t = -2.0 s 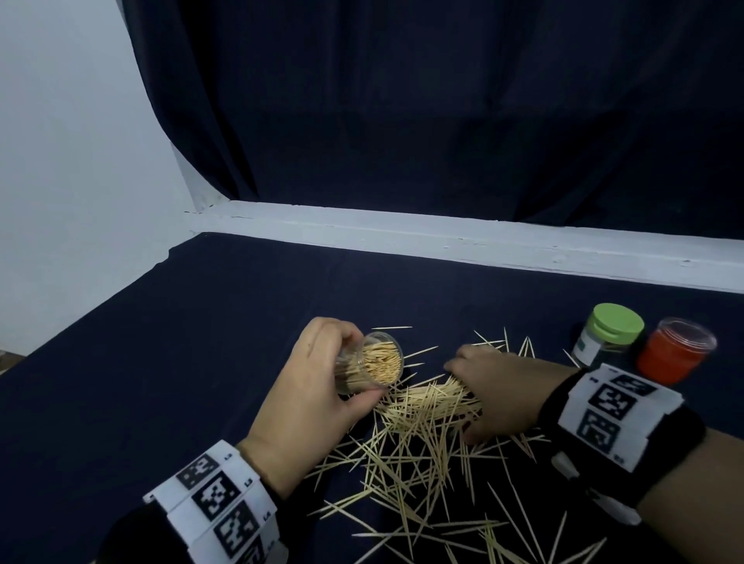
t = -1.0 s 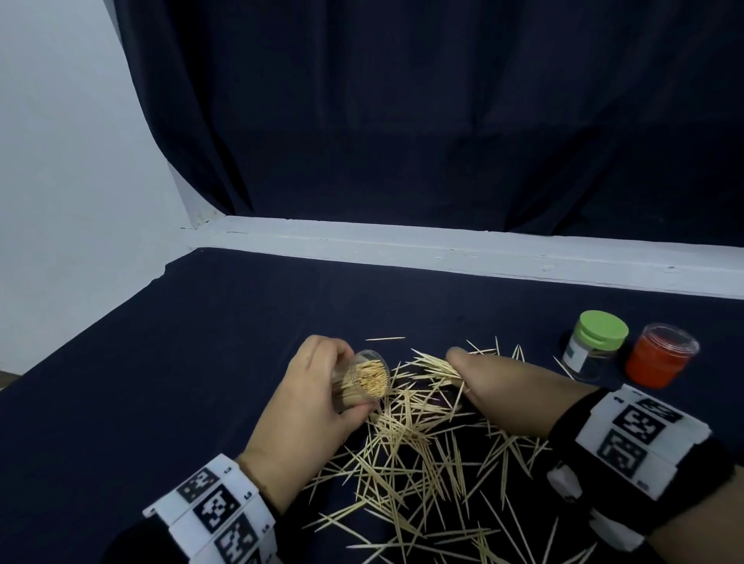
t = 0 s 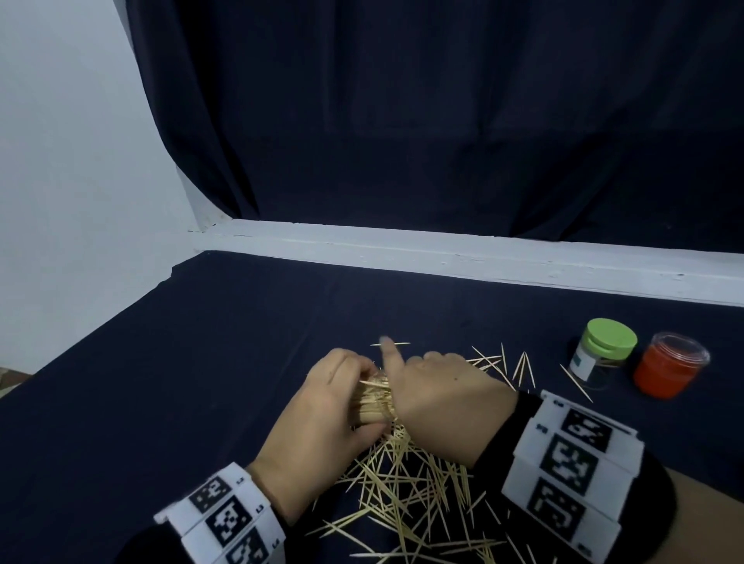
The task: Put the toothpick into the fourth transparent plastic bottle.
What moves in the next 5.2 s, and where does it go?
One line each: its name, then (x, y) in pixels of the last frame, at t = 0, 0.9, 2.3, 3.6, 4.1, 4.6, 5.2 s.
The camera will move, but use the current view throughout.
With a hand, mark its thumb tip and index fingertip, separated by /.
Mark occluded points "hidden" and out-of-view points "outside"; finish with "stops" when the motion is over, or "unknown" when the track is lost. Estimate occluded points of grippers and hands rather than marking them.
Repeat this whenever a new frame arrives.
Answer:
clear plastic toothpick bottle: (371, 402) (369, 395) (363, 388) (368, 387) (371, 399) (371, 398) (384, 399)
bunch of wooden toothpicks: (379, 388) (389, 382) (391, 373) (384, 385) hidden hidden hidden
left hand: (391, 427)/(384, 380) (395, 420)/(378, 372) (394, 414)/(371, 366) (395, 416)/(375, 367) (409, 426)/(391, 375) (408, 427)/(389, 374) (411, 434)/(390, 376)
right hand: (402, 385)/(384, 334) (406, 373)/(388, 379) (412, 378)/(412, 357) (386, 423)/(379, 394) (394, 394)/(383, 376) (389, 397)/(378, 396) (417, 399)/(414, 392)

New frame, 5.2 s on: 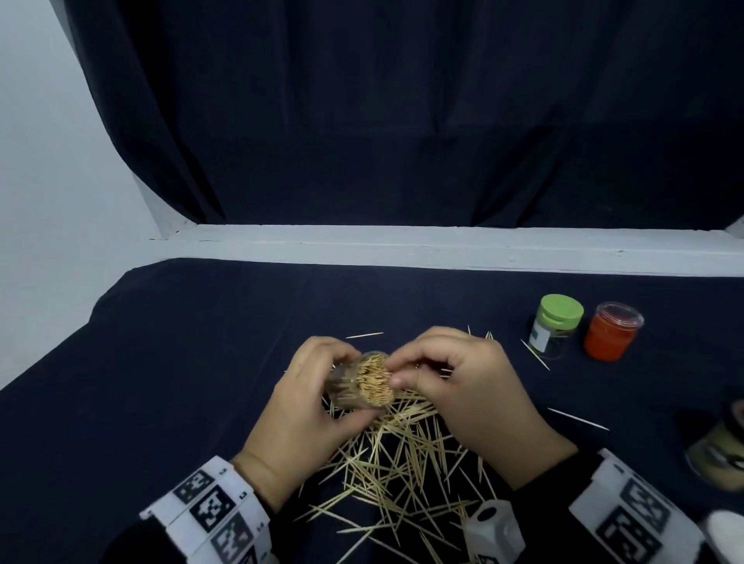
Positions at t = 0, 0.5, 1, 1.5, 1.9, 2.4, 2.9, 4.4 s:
right hand: (389, 379)/(386, 372) (480, 445)/(510, 426) (440, 457)/(439, 411) outside/(467, 475) (442, 493)/(447, 482) (471, 427)/(455, 423) (394, 471)/(436, 410) (423, 462)/(441, 423)

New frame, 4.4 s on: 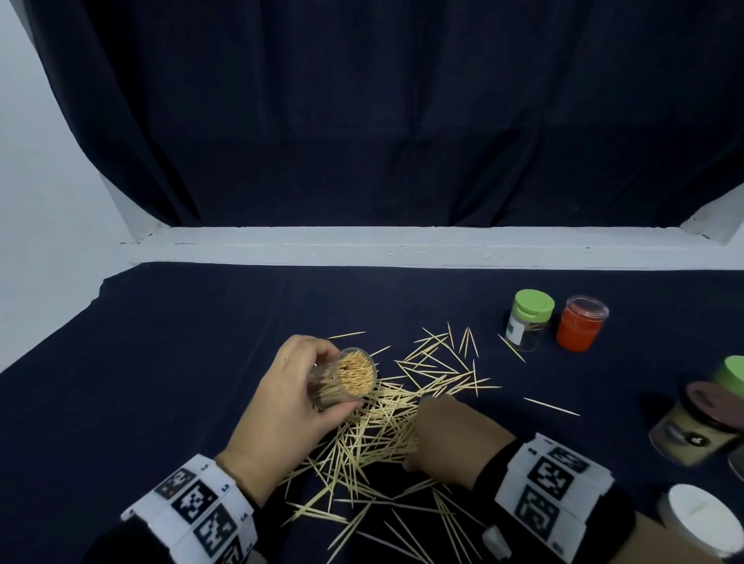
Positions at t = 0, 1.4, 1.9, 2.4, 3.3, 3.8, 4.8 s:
clear plastic toothpick bottle: (343, 379) (349, 387) (349, 391) (351, 398) (361, 400) (362, 396) (367, 402)
bunch of wooden toothpicks: (398, 428) (389, 380) (370, 383) (369, 393) (383, 397) (382, 393) hidden
left hand: (362, 407)/(342, 364) (366, 414)/(354, 372) (368, 421)/(359, 373) (375, 425)/(361, 378) (387, 426)/(371, 376) (386, 422)/(368, 371) (396, 428)/(379, 378)
right hand: (406, 455)/(423, 416) (424, 385)/(403, 385) (383, 398)/(368, 317) (373, 392)/(361, 384) (382, 398)/(376, 389) (382, 403)/(383, 394) (386, 420)/(374, 410)

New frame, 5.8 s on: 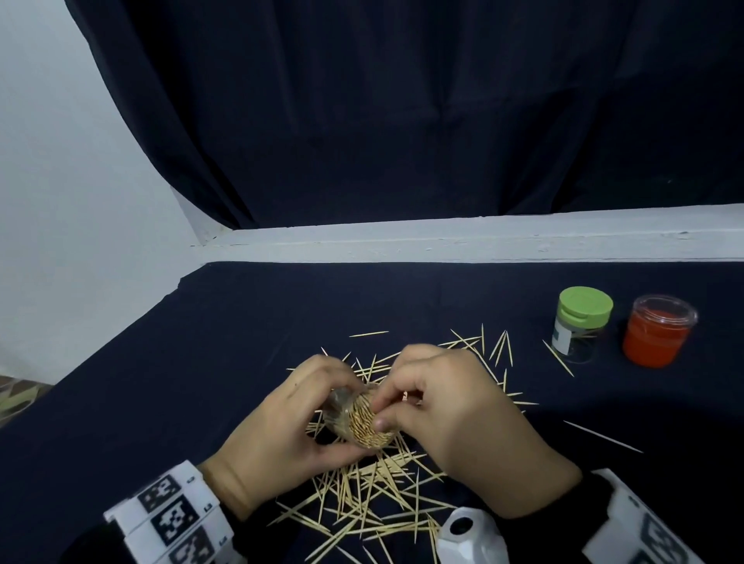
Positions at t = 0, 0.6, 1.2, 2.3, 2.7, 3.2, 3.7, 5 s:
clear plastic toothpick bottle: (356, 416) (330, 382) (269, 387) (286, 391) (285, 391) (282, 386) (276, 384) (275, 390)
bunch of wooden toothpicks: hidden (396, 406) (371, 409) (376, 396) (374, 376) (340, 347) (293, 369) (292, 383)
left hand: (381, 446)/(369, 389) (349, 415)/(331, 360) (281, 418)/(278, 370) (303, 427)/(292, 380) (299, 426)/(292, 379) (302, 418)/(286, 373) (301, 413)/(284, 369) (295, 423)/(289, 375)
right hand: (362, 418)/(359, 407) (422, 366)/(432, 353) (344, 450)/(421, 430) (399, 410)/(413, 395) (407, 381)/(398, 375) (360, 348)/(360, 360) (363, 385)/(335, 399) (293, 385)/(301, 388)

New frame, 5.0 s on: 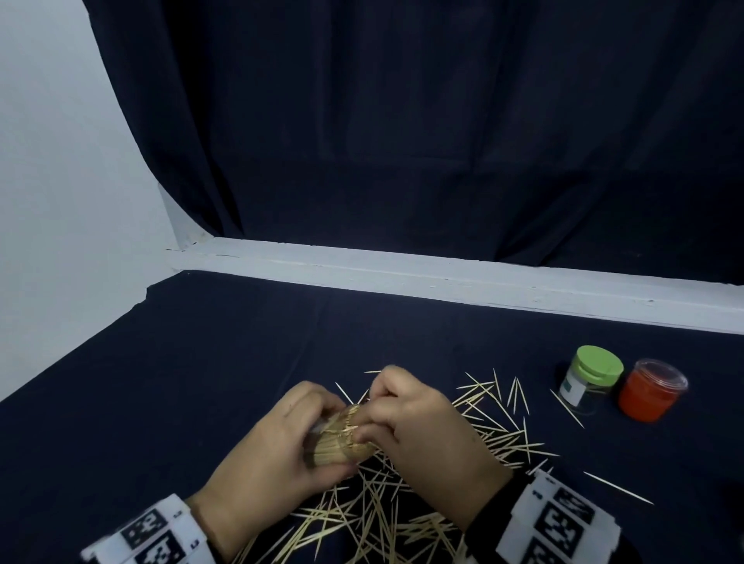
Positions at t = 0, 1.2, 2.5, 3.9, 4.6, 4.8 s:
clear plastic toothpick bottle: (336, 440) (337, 437) (345, 435) (340, 423) stops
bunch of wooden toothpicks: hidden hidden hidden hidden (483, 461) (460, 467)
left hand: (359, 477)/(352, 423) (361, 477)/(353, 420) (363, 476)/(354, 418) (356, 460)/(347, 405) (355, 465)/(346, 412) (353, 465)/(346, 412)
right hand: (351, 433)/(355, 435) (353, 440)/(346, 427) (378, 414)/(363, 412) (374, 424)/(363, 421) (537, 461)/(535, 454) (501, 468)/(500, 476)

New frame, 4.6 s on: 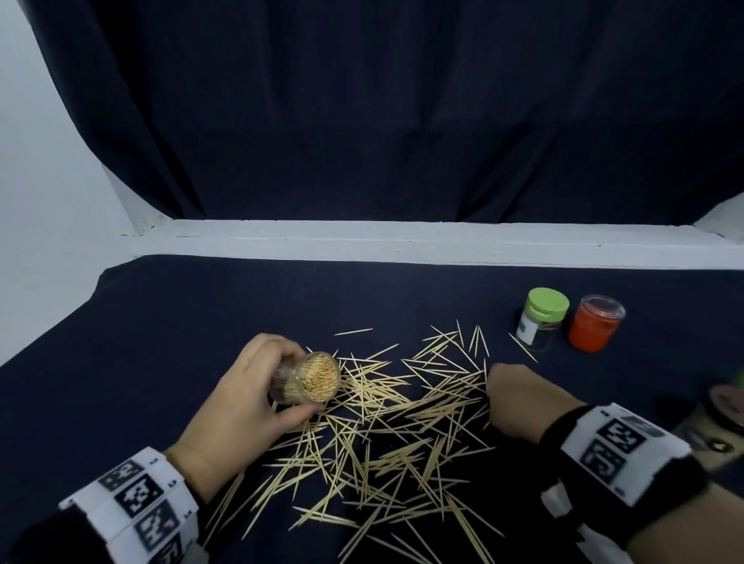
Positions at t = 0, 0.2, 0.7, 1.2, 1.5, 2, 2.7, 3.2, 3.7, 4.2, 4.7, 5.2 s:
bunch of wooden toothpicks: (448, 401) (426, 408) (408, 415) (399, 408) (397, 389) (344, 362) (326, 372) (334, 374) (329, 369) (320, 376) hidden hidden
right hand: (494, 394)/(493, 390) (462, 404)/(461, 411) (436, 400)/(413, 403) (425, 394)/(414, 392) (429, 385)/(415, 385) (356, 354)/(352, 364) (326, 366)/(317, 344) (350, 324)/(321, 314) (324, 373)/(322, 357) (325, 400)/(315, 372) (319, 383)/(302, 384) (454, 450)/(463, 392)

